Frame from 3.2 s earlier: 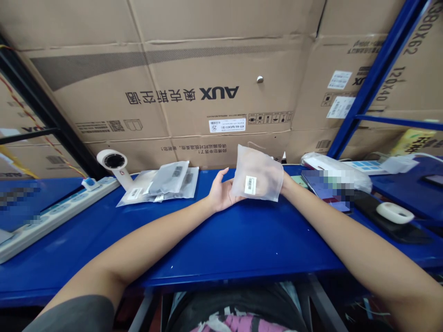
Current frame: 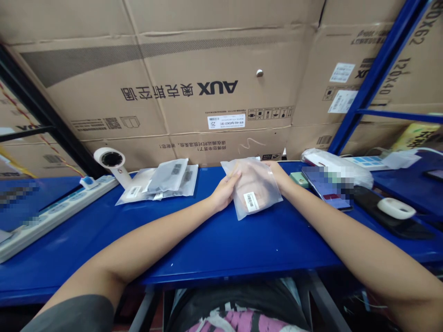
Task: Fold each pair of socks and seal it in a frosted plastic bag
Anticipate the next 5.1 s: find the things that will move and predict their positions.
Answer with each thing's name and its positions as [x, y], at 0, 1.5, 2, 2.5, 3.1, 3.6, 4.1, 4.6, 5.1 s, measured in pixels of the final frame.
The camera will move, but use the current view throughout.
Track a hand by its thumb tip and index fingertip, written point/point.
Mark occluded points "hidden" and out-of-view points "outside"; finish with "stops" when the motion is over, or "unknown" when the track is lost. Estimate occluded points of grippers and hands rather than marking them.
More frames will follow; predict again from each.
frosted bag with pink socks: [253, 187] [256, 190] [252, 187] [254, 188] [248, 183] [250, 188] [254, 189] [241, 179] [222, 188]
left hand: [242, 171]/[247, 170] [251, 181]/[252, 170] [248, 177]/[249, 169] [247, 176]/[250, 171] [235, 168]/[242, 170] [242, 172]/[245, 170] [250, 181]/[250, 170] [237, 165]/[239, 163] [231, 173]/[227, 173]
right hand: [248, 169]/[249, 171] [247, 167]/[246, 168] [248, 166]/[250, 170] [248, 169]/[248, 165] [253, 175]/[253, 172] [248, 175]/[248, 173] [246, 170]/[249, 169] [244, 190]/[245, 188] [234, 191]/[231, 192]

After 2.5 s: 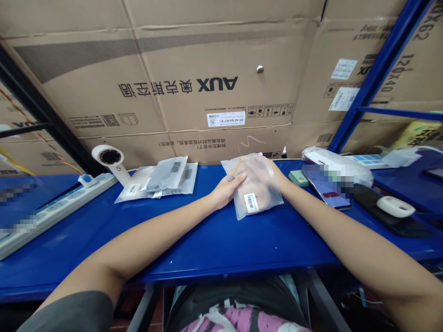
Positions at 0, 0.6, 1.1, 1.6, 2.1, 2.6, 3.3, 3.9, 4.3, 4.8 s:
frosted bag with pink socks: [253, 186] [248, 182] [249, 186] [253, 187] [241, 178] [221, 186] [230, 187] [233, 187] stops
left hand: [247, 174]/[249, 169] [234, 166]/[241, 168] [242, 171]/[245, 168] [249, 180]/[249, 168] [236, 163]/[238, 161] [230, 172]/[226, 172] [243, 186]/[244, 178] [242, 187]/[247, 178] [245, 188]/[250, 179] [244, 186]/[247, 175]
right hand: [247, 167]/[247, 163] [252, 173]/[252, 170] [247, 173]/[247, 171] [245, 168]/[248, 167] [244, 188]/[244, 186] [234, 189]/[230, 190] [230, 206]/[217, 196] [230, 207]/[221, 204] [228, 208]/[220, 205] [229, 205]/[223, 192]

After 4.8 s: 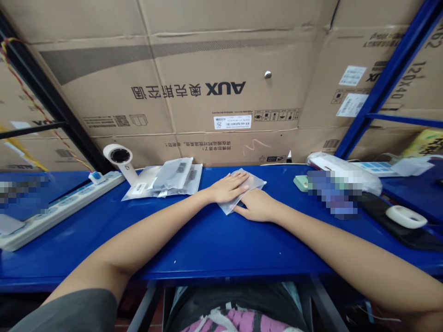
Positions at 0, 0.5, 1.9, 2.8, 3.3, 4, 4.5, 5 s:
frosted bag with pink socks: [239, 191] [238, 189] [246, 195] [249, 192] [250, 189] [256, 197] [260, 198] [253, 192]
left hand: [248, 188]/[252, 177] [249, 182]/[246, 174] [265, 203]/[251, 185] [242, 167]/[237, 166] [243, 169]/[243, 170] [254, 183]/[252, 173] [256, 190]/[248, 175] [248, 175]/[241, 168]
right hand: [233, 207]/[228, 194] [243, 195]/[237, 189] [253, 181]/[260, 178] [256, 167]/[258, 168] [251, 170]/[252, 174] [251, 173]/[252, 172] [254, 174]/[253, 175] unknown

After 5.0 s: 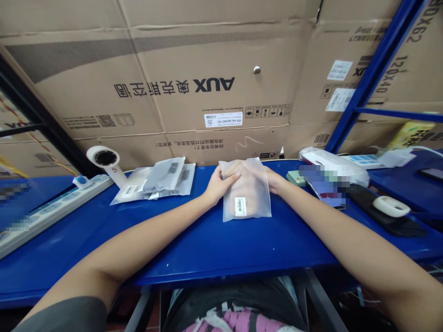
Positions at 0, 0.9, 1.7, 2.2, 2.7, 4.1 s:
frosted bag with pink socks: [246, 190] [249, 186] [246, 199] [246, 202] [238, 199] [225, 190]
left hand: [241, 173]/[234, 166] [232, 165]/[231, 164] [240, 177]/[234, 183] [240, 171]/[232, 181] unknown

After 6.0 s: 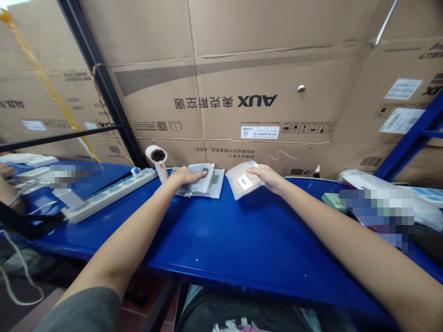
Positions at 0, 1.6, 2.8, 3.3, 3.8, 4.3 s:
frosted bag with pink socks: [244, 179] [273, 183] [294, 185] [305, 189] stops
frosted bag for black socks: [198, 178] [245, 184] [243, 186] [265, 194] [275, 227] [264, 222]
black socks with light markings: [198, 178] [245, 184] [243, 186] [264, 194] [272, 223] [262, 219]
frosted bag with cream socks: [182, 189] [243, 202] [246, 203] [246, 184] stops
frosted bag with grey socks: [215, 185] [263, 205] [286, 198] [293, 199] stops
left hand: [208, 171]/[188, 169] [246, 186]/[240, 184] [238, 189]/[235, 180] [257, 198]/[254, 175] [256, 183]/[258, 184] [250, 178]/[243, 185]
right hand: [245, 171]/[243, 170] [261, 198]/[259, 183] [280, 206]/[275, 197] [283, 168]/[283, 179] [267, 179]/[266, 187] [262, 188]/[266, 194]

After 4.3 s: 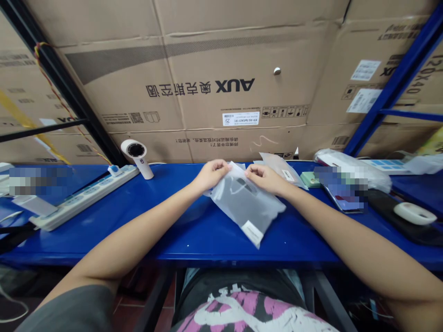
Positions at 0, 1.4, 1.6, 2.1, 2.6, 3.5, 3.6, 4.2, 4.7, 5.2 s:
frosted bag for black socks: [246, 203] [252, 216] [251, 213] [249, 213] [210, 187] [185, 184] [179, 180] [163, 180] stops
black socks with light markings: [244, 200] [249, 209] [250, 206] [250, 202] [249, 164] [256, 169] [256, 169] [260, 176] [245, 171] [245, 171]
left hand: [233, 165]/[227, 172] [240, 178]/[235, 186] [239, 176]/[236, 186] [240, 177]/[229, 190] [210, 166]/[206, 168] [212, 182]/[202, 173] [208, 179]/[200, 172] [202, 168]/[202, 164] [241, 177]/[238, 174] [232, 169]/[230, 170]
right hand: [245, 173]/[249, 179] [236, 202]/[236, 197] [238, 195]/[236, 192] [237, 197]/[243, 196] [262, 153]/[262, 156] [268, 152]/[266, 154] [268, 152]/[267, 155] [266, 155]/[266, 157] [260, 157]/[262, 154] unknown

